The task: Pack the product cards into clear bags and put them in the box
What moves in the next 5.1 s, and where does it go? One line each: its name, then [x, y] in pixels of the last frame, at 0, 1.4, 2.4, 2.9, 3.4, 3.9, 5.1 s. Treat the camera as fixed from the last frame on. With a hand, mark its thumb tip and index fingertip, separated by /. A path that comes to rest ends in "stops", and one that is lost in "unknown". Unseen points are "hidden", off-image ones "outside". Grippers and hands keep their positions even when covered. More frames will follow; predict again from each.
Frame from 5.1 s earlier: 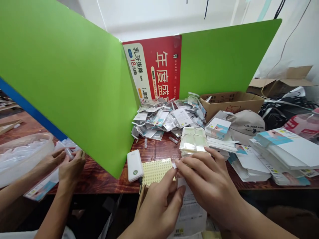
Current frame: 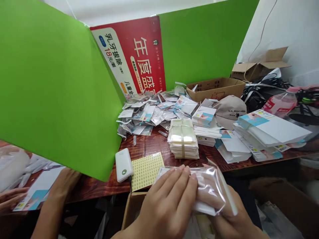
product card in clear bag: [192, 189] [171, 215] [166, 204] [163, 207] [162, 203] [179, 207] [183, 203]
left hand: [190, 198]/[195, 180] [170, 185]/[178, 176] [155, 170]/[156, 166] [152, 172]/[153, 168] [151, 175]/[153, 170] [163, 173]/[164, 170] [163, 176]/[160, 155]
right hand: [207, 197]/[190, 187] [172, 173]/[169, 169] [213, 192]/[218, 168] [222, 185]/[226, 165] [220, 170]/[212, 175] [189, 176]/[183, 167] [205, 184]/[190, 169]

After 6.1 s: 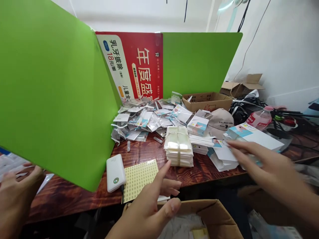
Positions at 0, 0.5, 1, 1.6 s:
product card in clear bag: [181, 114] [180, 113] [158, 157] [167, 190]
left hand: [174, 200]/[168, 164] [162, 196]/[159, 166] [158, 179]/[146, 153] [144, 198]/[158, 168]

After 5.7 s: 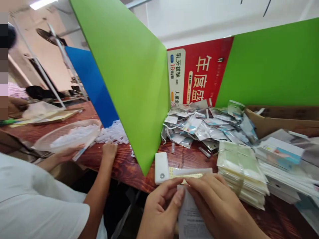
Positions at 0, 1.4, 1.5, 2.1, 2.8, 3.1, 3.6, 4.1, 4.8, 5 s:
product card in clear bag: [192, 216] outside outside outside outside outside outside hidden hidden hidden
left hand: [187, 188]/[187, 181] [169, 198]/[167, 194] [173, 208]/[173, 201] [168, 222]/[173, 216] [179, 219]/[180, 206] outside/[171, 185] outside/[199, 207] [155, 173]/[169, 166] [128, 143]/[138, 140] [152, 171]/[154, 159]

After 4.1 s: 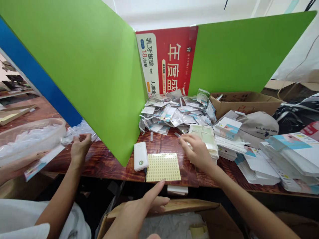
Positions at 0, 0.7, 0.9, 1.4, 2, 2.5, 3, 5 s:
product card in clear bag: hidden [178, 115] [174, 114] [153, 187] [159, 191] [164, 190] [177, 198] [158, 190]
left hand: [121, 159]/[138, 152] [92, 137]/[105, 133] [121, 159]/[124, 149] [146, 190]/[152, 166] [156, 191]/[165, 170] [144, 199]/[159, 178] [167, 195]/[173, 167] [144, 173]/[145, 167]
right hand: [178, 140]/[176, 141] [178, 106]/[178, 105] [181, 100]/[177, 100] [185, 178]/[171, 173] [178, 217]/[162, 207] [170, 224]/[154, 213] [191, 187]/[177, 184] [196, 208]/[190, 216]

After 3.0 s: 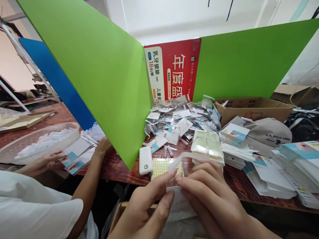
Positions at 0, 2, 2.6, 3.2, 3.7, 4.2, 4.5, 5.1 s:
product card in clear bag: [178, 199] [162, 192] [171, 211] [180, 212] [182, 213] [196, 221] hidden hidden
left hand: [170, 197]/[175, 171] [149, 175]/[149, 170] [158, 180]/[157, 179] [163, 187]/[163, 181] unknown
right hand: [192, 189]/[178, 185] [198, 213]/[193, 221] [189, 195]/[193, 203] [188, 183]/[184, 182] [201, 198]/[192, 193] [187, 210]/[174, 185] [267, 221]/[221, 208] [161, 131]/[163, 130]

